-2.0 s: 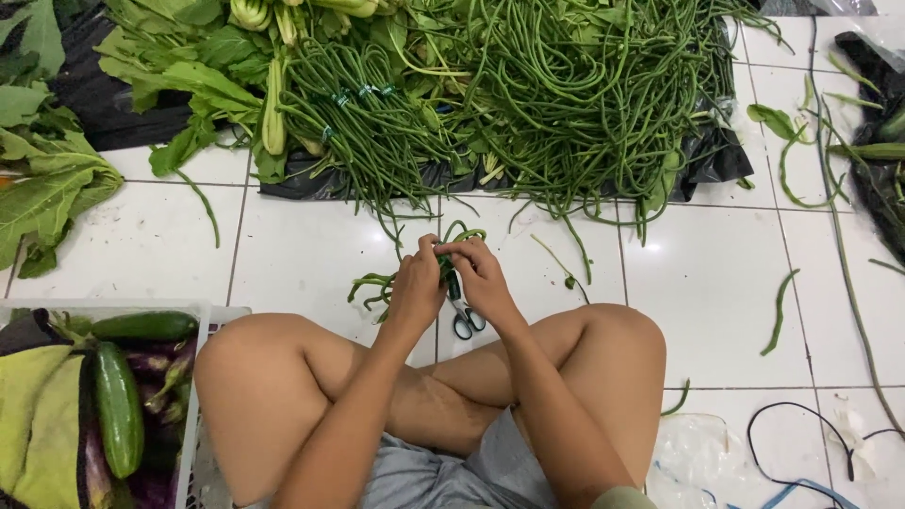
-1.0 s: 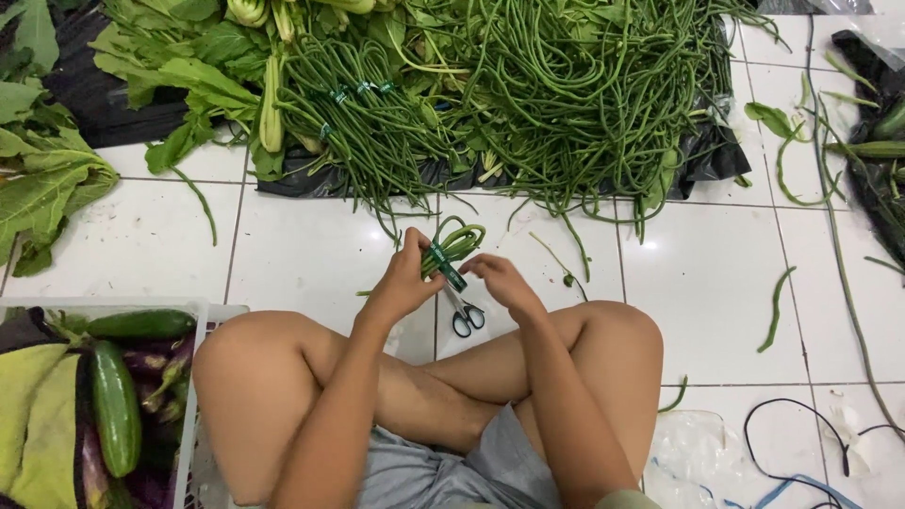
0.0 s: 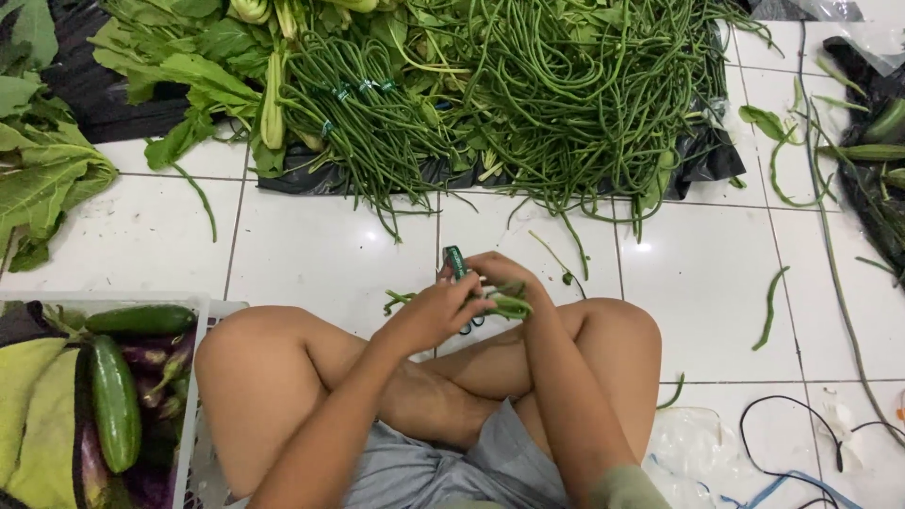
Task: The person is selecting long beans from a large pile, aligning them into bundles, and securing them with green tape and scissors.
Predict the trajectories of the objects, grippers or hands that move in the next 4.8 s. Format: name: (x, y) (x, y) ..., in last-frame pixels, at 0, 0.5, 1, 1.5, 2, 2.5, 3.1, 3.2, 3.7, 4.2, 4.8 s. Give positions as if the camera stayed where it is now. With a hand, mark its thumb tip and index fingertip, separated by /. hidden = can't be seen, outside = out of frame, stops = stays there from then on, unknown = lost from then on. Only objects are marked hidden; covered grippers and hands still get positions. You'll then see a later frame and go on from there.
taped bundle of long beans: (467, 301) (432, 291) (408, 289) (420, 254) (427, 256) (422, 258) (402, 255) (400, 251) (400, 250) (405, 249) (416, 249)
green tape roll: (454, 264) (469, 233) (452, 256) (463, 254) (469, 263) (455, 259) (429, 259) (427, 255) (429, 251) (437, 247) (455, 241)
black-handled scissors: (467, 318) (467, 318) (467, 318) (467, 318) (467, 318) (467, 318) (454, 306) (451, 303) (455, 297) (518, 268) (443, 299)
left hand: (487, 304)/(474, 305) (478, 294)/(455, 287) (435, 266)/(433, 258) (439, 255)/(425, 239) (437, 237)/(434, 262) (417, 226)/(430, 258) (398, 222)/(403, 251) (397, 223)/(402, 252) (392, 223)/(400, 253) (393, 224)/(405, 252) (400, 226)/(414, 243)
right hand: (457, 266)/(451, 271) (484, 213)/(454, 213) (460, 246)/(434, 248) (471, 261)/(471, 275) (473, 264)/(468, 265) (470, 255)/(461, 248) (471, 306)/(478, 301) (464, 306)/(476, 304) (460, 303)/(472, 298) (516, 278)/(527, 292) (448, 292)/(435, 321)

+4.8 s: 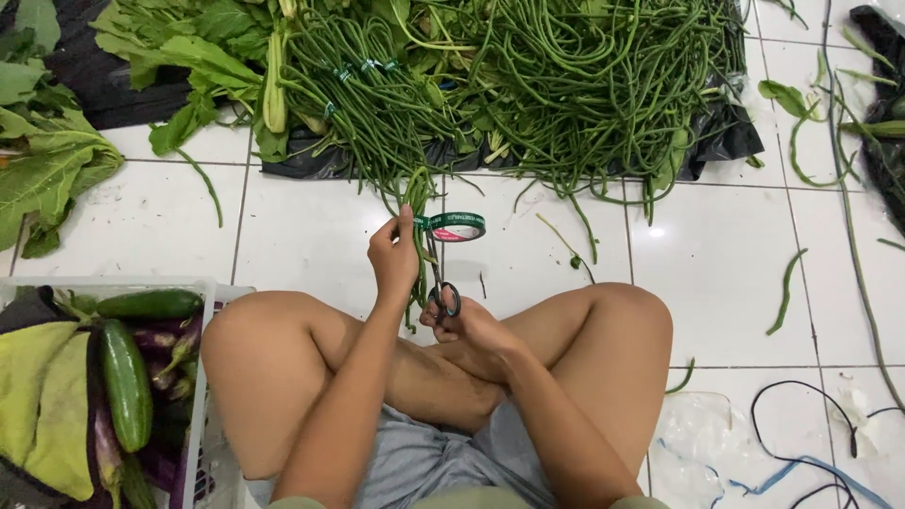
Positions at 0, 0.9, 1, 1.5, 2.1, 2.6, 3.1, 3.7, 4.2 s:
taped bundle of long beans: (417, 235) (424, 233) (424, 234) (416, 233) (389, 228) (391, 214) (336, 70) (348, 87) (348, 87)
left hand: (400, 211)/(415, 229) (409, 214)/(425, 233) (409, 213)/(425, 232) (398, 206)/(412, 229) (406, 214)/(393, 218) (412, 204)/(401, 195) (357, 166)/(353, 173) (425, 188)/(428, 194) (425, 186)/(429, 192)
right hand: (447, 278)/(434, 307) (448, 274)/(436, 302) (449, 273)/(436, 302) (431, 285)/(434, 308) (460, 291)/(461, 286) (398, 258)/(392, 243) (357, 66)/(376, 22) (453, 78)/(468, 71) (466, 76)/(464, 68)

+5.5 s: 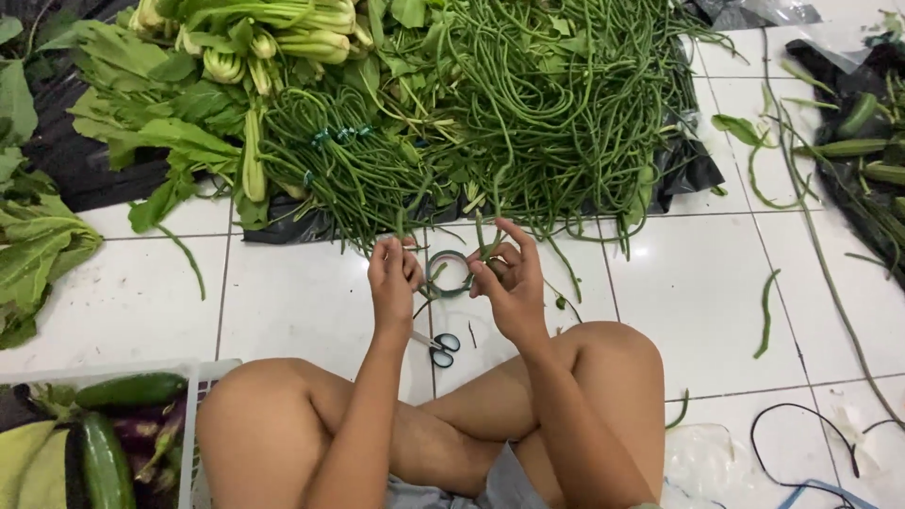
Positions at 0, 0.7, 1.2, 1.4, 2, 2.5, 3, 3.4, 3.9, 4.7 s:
bunch of long beans: (484, 247) (454, 260) (424, 244) (419, 224) (462, 290) (521, 275) (469, 286) (468, 277) (449, 271) (436, 276)
left hand: (391, 240)/(409, 245) (462, 268)/(454, 274) (399, 255)/(404, 258) (393, 244)/(402, 245) (402, 320)/(391, 339) (260, 257)/(286, 270) (439, 276)/(455, 289) (459, 275)/(455, 291) (432, 263)/(440, 283) (428, 262)/(430, 290)
right hand: (475, 263)/(499, 221) (454, 293)/(477, 224) (488, 273)/(480, 279) (518, 238)/(508, 251) (562, 225)/(554, 227) (598, 219)/(592, 228) (537, 246)/(524, 258) (538, 239)/(530, 249) (552, 228)/(535, 220) (435, 293)/(432, 249)

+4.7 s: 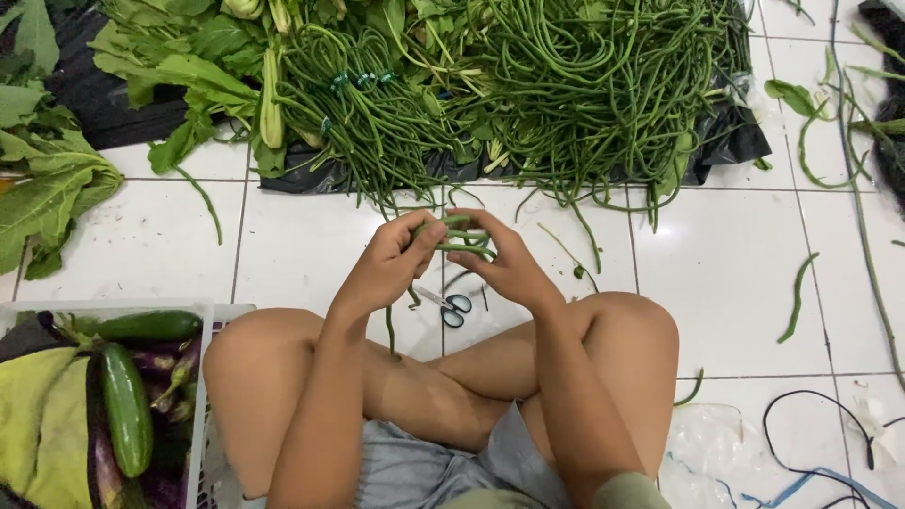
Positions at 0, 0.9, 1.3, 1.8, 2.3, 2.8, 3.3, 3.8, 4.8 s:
bunch of long beans: (447, 240) (443, 196) (444, 184) (431, 182) (416, 188) (453, 223) (453, 205) (412, 186) (405, 192)
left hand: (439, 224)/(440, 254) (431, 190)/(433, 226) (438, 183)/(439, 219) (429, 187)/(433, 216) (401, 176)/(423, 200) (463, 215)/(461, 241) (444, 203)/(444, 234) (399, 180)/(412, 213) (391, 177)/(403, 204)
right hand: (446, 257)/(445, 212) (536, 173)/(507, 158) (552, 150)/(560, 131) (549, 108)/(552, 104) (504, 108)/(492, 113) (480, 223)/(483, 201) (505, 189)/(497, 185) (499, 124)/(498, 120) (538, 96)/(528, 69)

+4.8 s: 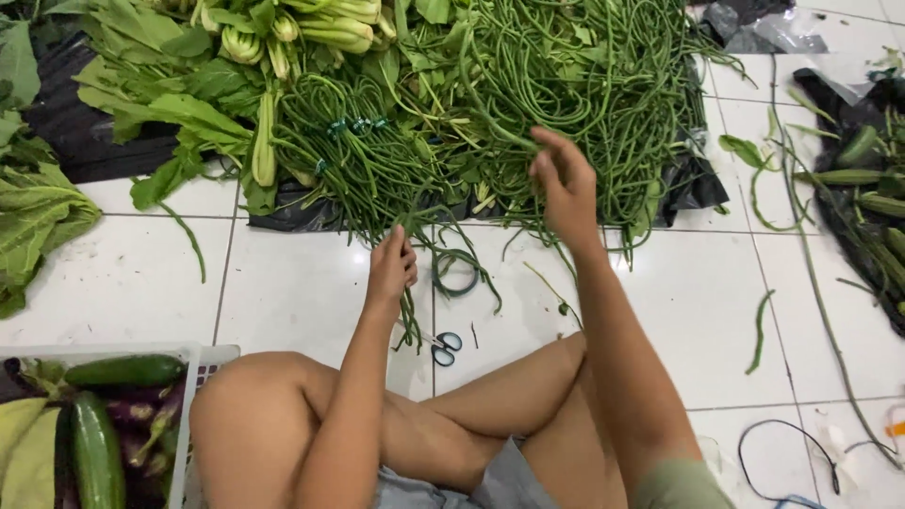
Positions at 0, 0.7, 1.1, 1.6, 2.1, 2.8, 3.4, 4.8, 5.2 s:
bunch of long beans: (410, 240) (430, 245) (466, 269) (467, 283) (444, 260) (493, 251) (457, 240) (448, 256) (455, 248)
left hand: (396, 225)/(408, 252) (421, 241)/(439, 263) (459, 268)/(472, 289) (478, 309)/(459, 313) (446, 283)/(434, 295) (475, 283)/(475, 281) (442, 267)/(456, 285) (449, 274)/(461, 261) (430, 271)/(449, 257)
right hand: (541, 156)/(532, 132) (480, 305)/(469, 297) (482, 276)/(491, 292) (488, 289)/(525, 223) (490, 286)/(482, 310) (568, 245)/(538, 254) (489, 269)/(476, 270) (567, 252)/(551, 257) (505, 253)/(487, 266)

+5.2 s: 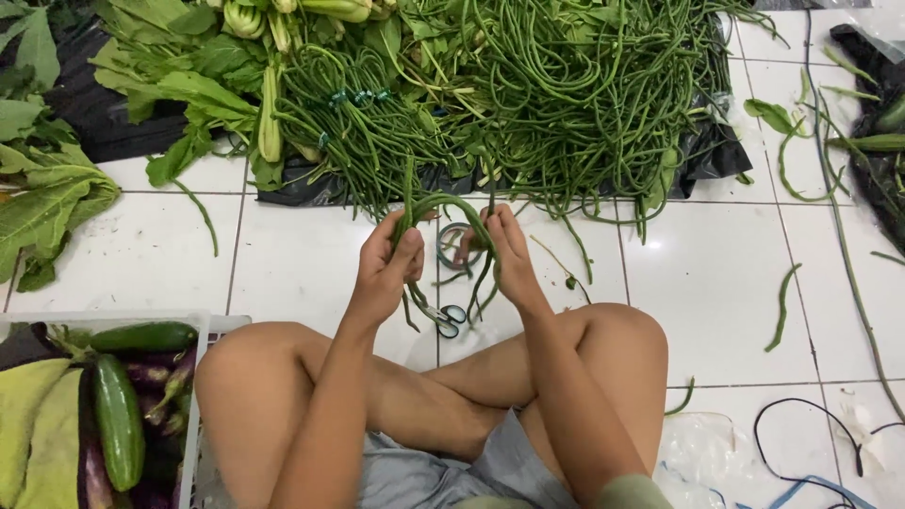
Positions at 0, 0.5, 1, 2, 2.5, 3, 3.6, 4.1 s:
green tape roll: (458, 246) (458, 246) (458, 246) hidden hidden (456, 245) (428, 231) (428, 228)
bunch of long beans: (438, 208) (439, 204) (448, 211) (456, 240) (465, 239) (389, 219) (377, 218) (365, 214)
left hand: (412, 230)/(432, 217) (419, 226)/(433, 234) (452, 239)/(461, 238) (459, 269)/(456, 236) (462, 266)/(466, 261) (414, 227)/(404, 249) (391, 217)/(396, 245) (407, 223)/(381, 240)
right hand: (488, 213)/(471, 227) (472, 231)/(468, 233) (471, 221)/(465, 247) (424, 252)/(431, 229) (454, 219)/(439, 224) (463, 263)/(462, 245) (437, 254)/(435, 245) (440, 253)/(428, 252)

